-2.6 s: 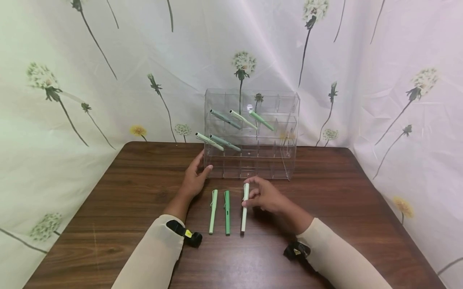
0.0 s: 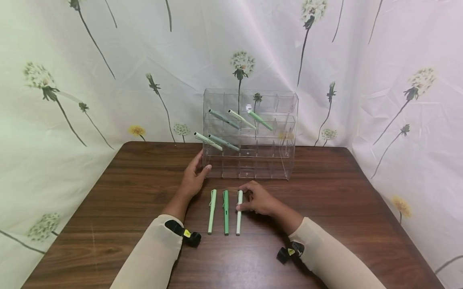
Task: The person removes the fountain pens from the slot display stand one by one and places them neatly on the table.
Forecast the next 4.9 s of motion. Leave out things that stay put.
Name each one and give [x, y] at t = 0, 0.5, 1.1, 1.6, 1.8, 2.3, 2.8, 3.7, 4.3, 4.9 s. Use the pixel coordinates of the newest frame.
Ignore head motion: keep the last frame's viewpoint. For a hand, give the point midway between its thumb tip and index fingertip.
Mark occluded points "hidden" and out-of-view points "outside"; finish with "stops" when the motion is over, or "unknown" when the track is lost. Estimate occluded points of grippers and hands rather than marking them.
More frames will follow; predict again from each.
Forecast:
right hand: [229, 198] [228, 198] [229, 195] [230, 185] [228, 179] [220, 162] [217, 147] [210, 142] [211, 141] [211, 137]

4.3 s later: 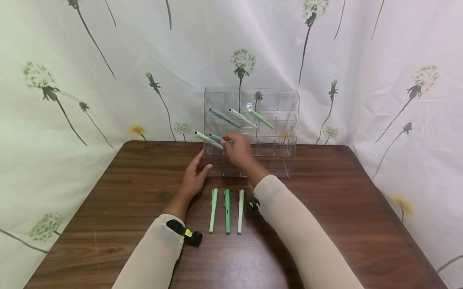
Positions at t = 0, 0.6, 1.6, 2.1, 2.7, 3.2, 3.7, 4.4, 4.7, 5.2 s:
gray-blue fountain pen: [225, 142] [224, 138] [226, 132] [229, 151] [237, 167] [245, 174] [253, 186] [260, 199] [259, 202] [255, 207]
right hand: [212, 140] [211, 136] [218, 128] [221, 133] [231, 149] [239, 156] [245, 169] [251, 181] [250, 186] [247, 191]

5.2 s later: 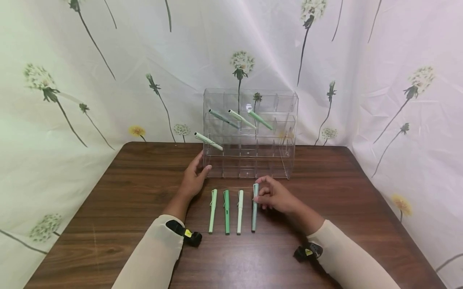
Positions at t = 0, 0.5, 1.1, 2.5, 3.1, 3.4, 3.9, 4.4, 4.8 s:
right hand: [246, 191] [246, 194] [244, 196] [244, 197] [245, 194] [246, 187] [241, 174] [227, 156] [216, 144]

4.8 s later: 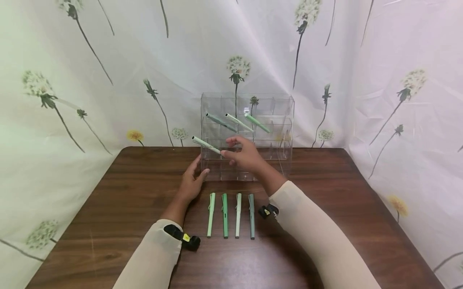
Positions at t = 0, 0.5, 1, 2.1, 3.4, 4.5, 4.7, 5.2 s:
pale mint fountain pen: [207, 145] [207, 145] [207, 145] [206, 144] [215, 135] [235, 168] [238, 173] [246, 181]
right hand: [214, 147] [205, 144] [196, 144] [193, 145] [201, 133] [222, 149] [225, 154] [234, 164]

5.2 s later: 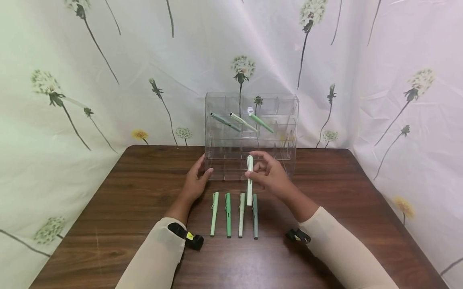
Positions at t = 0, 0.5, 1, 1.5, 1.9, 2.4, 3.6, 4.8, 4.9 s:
pale mint fountain pen: [250, 181] [262, 191] [269, 205] [272, 210] [269, 213] [268, 214] [261, 220] [265, 217] [266, 217]
right hand: [238, 164] [251, 174] [258, 189] [260, 196] [258, 199] [258, 200] [253, 206] stops

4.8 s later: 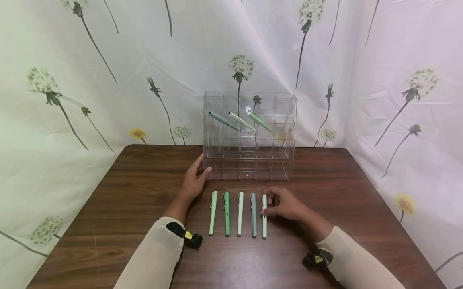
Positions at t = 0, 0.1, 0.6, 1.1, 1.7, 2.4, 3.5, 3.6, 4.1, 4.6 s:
right hand: [253, 202] [253, 202] [255, 197] [262, 181] [259, 163] [260, 132] [249, 120] stops

